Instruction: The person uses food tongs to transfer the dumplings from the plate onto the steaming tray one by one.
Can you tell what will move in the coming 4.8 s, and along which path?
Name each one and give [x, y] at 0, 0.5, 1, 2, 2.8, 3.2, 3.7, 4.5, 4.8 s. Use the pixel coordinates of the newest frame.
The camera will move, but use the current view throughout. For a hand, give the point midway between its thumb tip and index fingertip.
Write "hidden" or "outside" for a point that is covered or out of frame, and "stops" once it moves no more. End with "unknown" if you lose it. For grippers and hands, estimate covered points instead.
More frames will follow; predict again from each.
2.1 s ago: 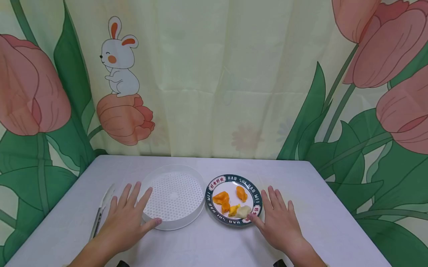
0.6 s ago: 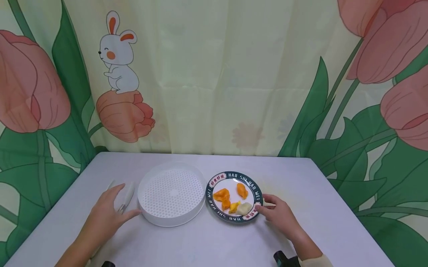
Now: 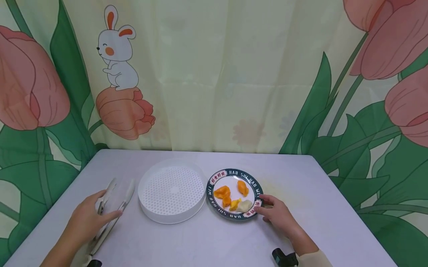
white and steel food tongs: [110, 217] [108, 216] [108, 217] hidden [119, 192] [138, 194] [161, 198] [185, 211] [193, 212]
left hand: [113, 203] [111, 208] [109, 213] unknown

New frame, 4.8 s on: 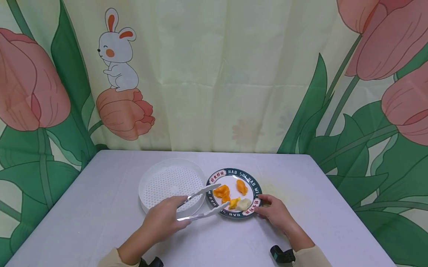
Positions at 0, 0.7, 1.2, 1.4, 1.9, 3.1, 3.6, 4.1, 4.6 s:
white and steel food tongs: [196, 206] [202, 208] [204, 207] [203, 206] [202, 206] [199, 201] [181, 187] [161, 180] [153, 181]
orange dumpling: [225, 199] [225, 199] [226, 199] [227, 197] [227, 197] [225, 191] [210, 173] [186, 165] [175, 167]
left hand: [190, 212] [197, 215] [199, 215] [198, 215] [197, 215] [193, 210] [175, 195] [155, 188] [145, 188]

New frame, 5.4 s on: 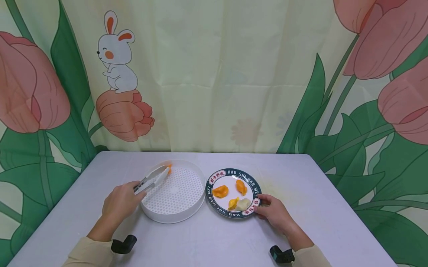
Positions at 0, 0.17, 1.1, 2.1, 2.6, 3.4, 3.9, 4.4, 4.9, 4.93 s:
white and steel food tongs: [149, 182] [149, 182] [171, 186] [199, 193] [204, 194] [208, 197] [205, 192] [197, 185] [175, 178] [173, 178]
orange dumpling: [169, 169] [169, 170] [172, 177] stops
orange dumpling: [220, 191] [220, 191] [220, 191] [220, 191] [220, 191] [223, 194] [223, 190] [218, 180] [198, 170] [196, 170]
left hand: [141, 191] [141, 191] [165, 193] [195, 199] [200, 201] [203, 203] [200, 199] [192, 191] [171, 185] [169, 185]

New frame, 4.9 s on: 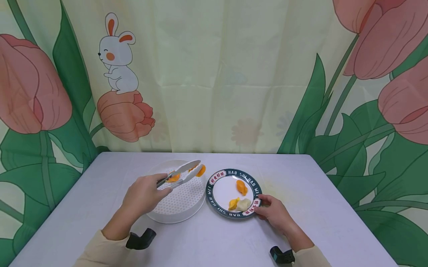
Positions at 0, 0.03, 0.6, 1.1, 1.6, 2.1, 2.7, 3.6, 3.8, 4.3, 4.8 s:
white and steel food tongs: [175, 178] [173, 178] [161, 182] [164, 184] [165, 182] [170, 182] [192, 194] [206, 207] [205, 208] [207, 210] [206, 211]
orange dumpling: [198, 170] [196, 170] [182, 174] [184, 178] stops
left hand: [171, 185] [169, 185] [155, 188] [158, 190] [159, 189] [164, 189] [186, 201] [199, 214] [199, 215] stops

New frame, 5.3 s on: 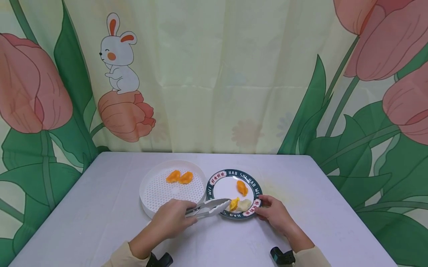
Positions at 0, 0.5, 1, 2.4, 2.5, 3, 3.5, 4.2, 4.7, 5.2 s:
white and steel food tongs: [205, 210] [207, 210] [211, 212] [201, 197] [198, 195] [185, 188] [175, 186] [163, 185] [159, 186] [158, 186]
yellow dumpling: [233, 204] [234, 203] [234, 203] [228, 185] [226, 183] [213, 175] [202, 172] [187, 170] [182, 171] [181, 172]
left hand: [199, 216] [201, 217] [204, 219] [195, 205] [192, 203] [180, 195] [170, 194] [156, 192] [152, 193] [151, 194]

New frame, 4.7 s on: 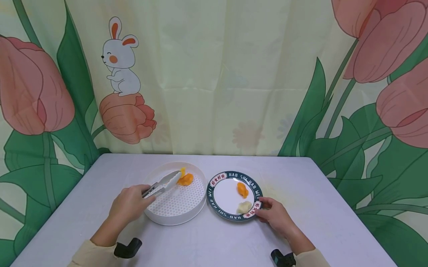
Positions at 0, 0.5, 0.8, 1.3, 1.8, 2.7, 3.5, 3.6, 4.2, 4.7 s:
white and steel food tongs: [159, 187] [159, 187] [160, 186] [175, 192] [192, 200] [203, 201] [212, 196] [214, 196] [218, 195] [220, 195]
left hand: [152, 194] [151, 195] [154, 194] [169, 198] [185, 207] [197, 209] [206, 203] [207, 202] [213, 202] [216, 200]

